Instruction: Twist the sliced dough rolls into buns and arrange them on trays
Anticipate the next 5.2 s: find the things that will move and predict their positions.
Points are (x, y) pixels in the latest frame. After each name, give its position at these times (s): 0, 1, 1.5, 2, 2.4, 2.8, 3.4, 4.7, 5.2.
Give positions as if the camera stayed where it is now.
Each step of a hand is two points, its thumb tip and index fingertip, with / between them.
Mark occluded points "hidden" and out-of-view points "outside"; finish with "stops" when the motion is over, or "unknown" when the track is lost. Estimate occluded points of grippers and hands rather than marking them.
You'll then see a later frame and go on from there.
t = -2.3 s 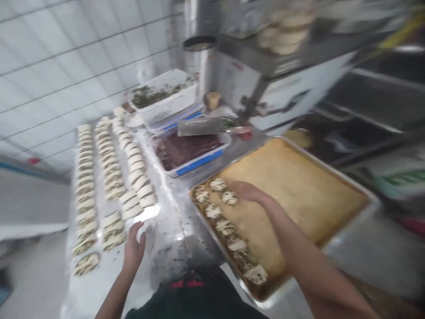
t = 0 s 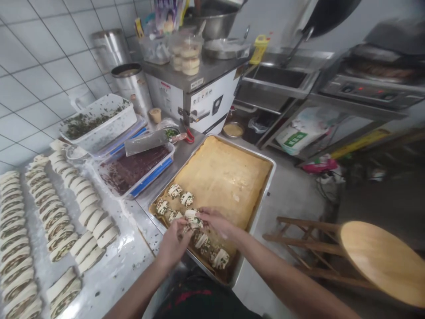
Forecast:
herb-filled dough roll: (193, 217) (195, 206) stops
herb-filled dough roll: (66, 297) (66, 297) (58, 295) (60, 296) (56, 317) (100, 277) (195, 237) (199, 225) outside
left hand: (191, 232)/(188, 220) (143, 237)/(142, 232) (41, 307)/(33, 315) (46, 310)/(54, 299) outside/(85, 297) unknown
right hand: (196, 215)/(194, 214) (193, 204)/(192, 200) unknown

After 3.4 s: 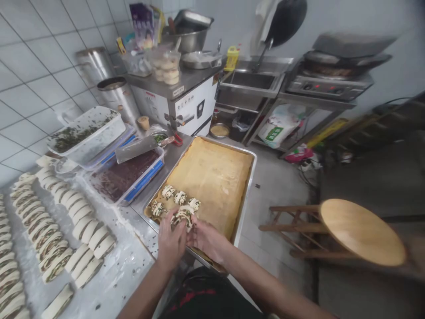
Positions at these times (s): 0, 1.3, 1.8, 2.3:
herb-filled dough roll: (183, 217) (190, 214) outside outside
left hand: (184, 229)/(189, 220) (196, 225)/(194, 219) outside outside
right hand: (191, 218)/(187, 226) (206, 212)/(207, 211) (136, 249)/(138, 238) outside

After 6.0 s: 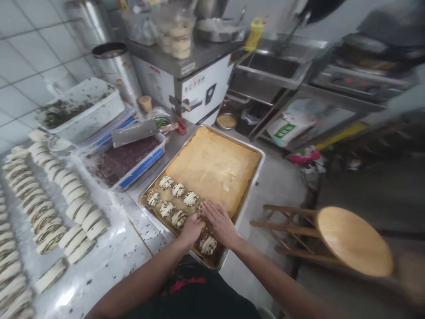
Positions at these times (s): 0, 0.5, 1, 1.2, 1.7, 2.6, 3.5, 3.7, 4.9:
herb-filled dough roll: (203, 210) hidden hidden hidden (221, 216) stops
herb-filled dough roll: outside outside outside (28, 311) (90, 266) (147, 198) (180, 170) (180, 170) (177, 165)
herb-filled dough roll: hidden (18, 298) (18, 298) (18, 298) (18, 298) (18, 298) (18, 298) (18, 298) (59, 278)
right hand: (211, 223)/(203, 207) (137, 235)/(135, 228) (49, 314)/(53, 311) (53, 304)/(60, 298) (39, 287)/(46, 273) (135, 220)/(143, 231) (181, 169)/(184, 169) unknown

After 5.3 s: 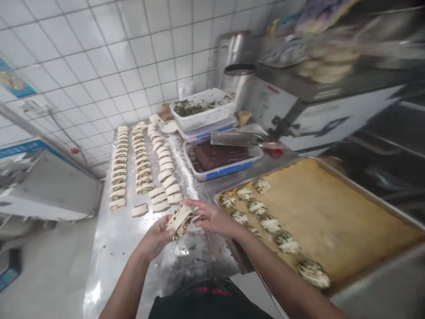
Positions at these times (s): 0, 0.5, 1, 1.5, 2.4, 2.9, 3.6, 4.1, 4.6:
herb-filled dough roll: (181, 221) (233, 226) (241, 215) (243, 201) hidden hidden (279, 199) stops
herb-filled dough roll: (118, 205) (118, 205) (118, 205) (118, 205) (118, 205) (117, 210) (156, 202) (233, 220) (280, 218)
left hand: (174, 230)/(178, 216) (245, 236)/(246, 224) (270, 226)/(269, 221) (268, 208)/(270, 206) (205, 216)/(204, 206) (112, 202)/(112, 204) (145, 199)/(146, 193) (232, 223)/(226, 214) (294, 225)/(291, 222)
right hand: (196, 223)/(188, 204) (277, 229)/(261, 216) (275, 214)/(271, 203) (286, 214)/(276, 217) unknown

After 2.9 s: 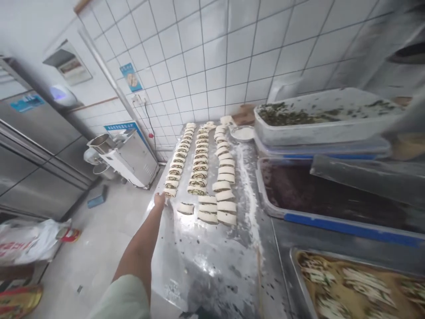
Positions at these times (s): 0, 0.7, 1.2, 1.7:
herb-filled dough roll: (166, 198) (204, 214) outside outside
left hand: (166, 191)/(165, 192) (198, 209)/(200, 201) outside/(324, 309) outside

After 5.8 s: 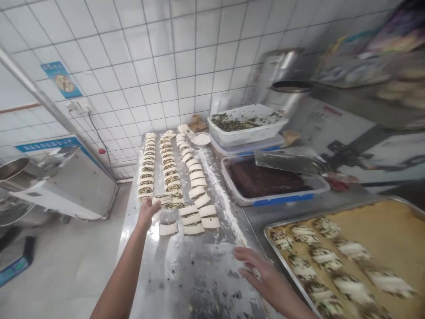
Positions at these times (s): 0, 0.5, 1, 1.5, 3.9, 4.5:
herb-filled dough roll: hidden (253, 254) outside outside hidden outside
herb-filled dough roll: (173, 205) (173, 205) (173, 205) hidden (176, 204) (243, 240)
right hand: (241, 268)/(234, 254) (307, 293)/(289, 252) outside outside (376, 311)/(391, 281) (285, 260)/(269, 228)

